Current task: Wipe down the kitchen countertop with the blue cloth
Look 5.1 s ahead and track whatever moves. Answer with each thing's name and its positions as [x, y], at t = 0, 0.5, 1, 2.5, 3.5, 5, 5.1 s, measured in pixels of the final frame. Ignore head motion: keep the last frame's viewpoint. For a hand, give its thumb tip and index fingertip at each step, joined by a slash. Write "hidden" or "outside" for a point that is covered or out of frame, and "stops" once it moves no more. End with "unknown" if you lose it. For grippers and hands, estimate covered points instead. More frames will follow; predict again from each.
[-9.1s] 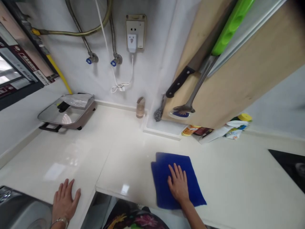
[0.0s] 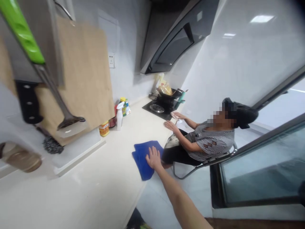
blue cloth: [148, 158] [139, 181] outside [101, 209] outside outside outside
right hand: [148, 156]/[150, 148] [137, 181]/[141, 169] outside/[92, 211] [106, 203]/[101, 192] [138, 182]/[134, 178] stops

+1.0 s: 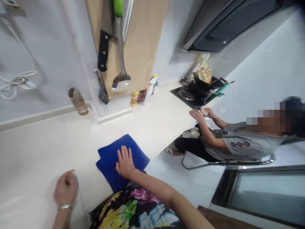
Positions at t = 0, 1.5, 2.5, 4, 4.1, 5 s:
blue cloth: [122, 162] [125, 151] [69, 202] [123, 170] [119, 175] [146, 150]
left hand: [81, 173]/[81, 169] [128, 154]/[125, 145] [74, 208]/[69, 192] [121, 193]/[132, 176] [114, 199]/[126, 182] [148, 164]/[155, 152]
right hand: [117, 163]/[119, 150] [129, 149]/[126, 142] [154, 147]/[152, 143] [155, 145]/[151, 142] [155, 145]/[151, 141] [183, 144]/[179, 142]

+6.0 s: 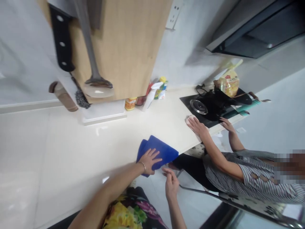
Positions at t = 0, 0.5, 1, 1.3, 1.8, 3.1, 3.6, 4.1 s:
blue cloth: [156, 153] [107, 178] [58, 205] [44, 207] [31, 184] [39, 130] [9, 149] [7, 177]
left hand: [156, 174]/[162, 160] [99, 208]/[111, 186] outside/[61, 208] [45, 227]/[48, 198] [49, 182]/[41, 168] [54, 126]/[48, 119] [25, 139]/[15, 136] [28, 166]/[14, 162]
right hand: [168, 172]/[164, 171] [148, 159]/[149, 153] [149, 161]/[150, 154] stops

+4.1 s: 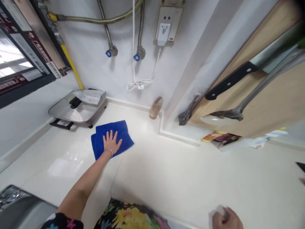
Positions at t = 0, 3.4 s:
blue cloth: [112, 139] [120, 121]
left hand: [121, 140]/[116, 132] [127, 119]/[125, 115]

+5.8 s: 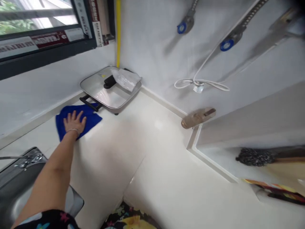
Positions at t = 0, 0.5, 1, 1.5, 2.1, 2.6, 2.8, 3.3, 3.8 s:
blue cloth: [77, 122] [98, 139] [123, 161] [175, 170] [185, 184] [194, 197] [174, 182] [154, 151] [170, 137]

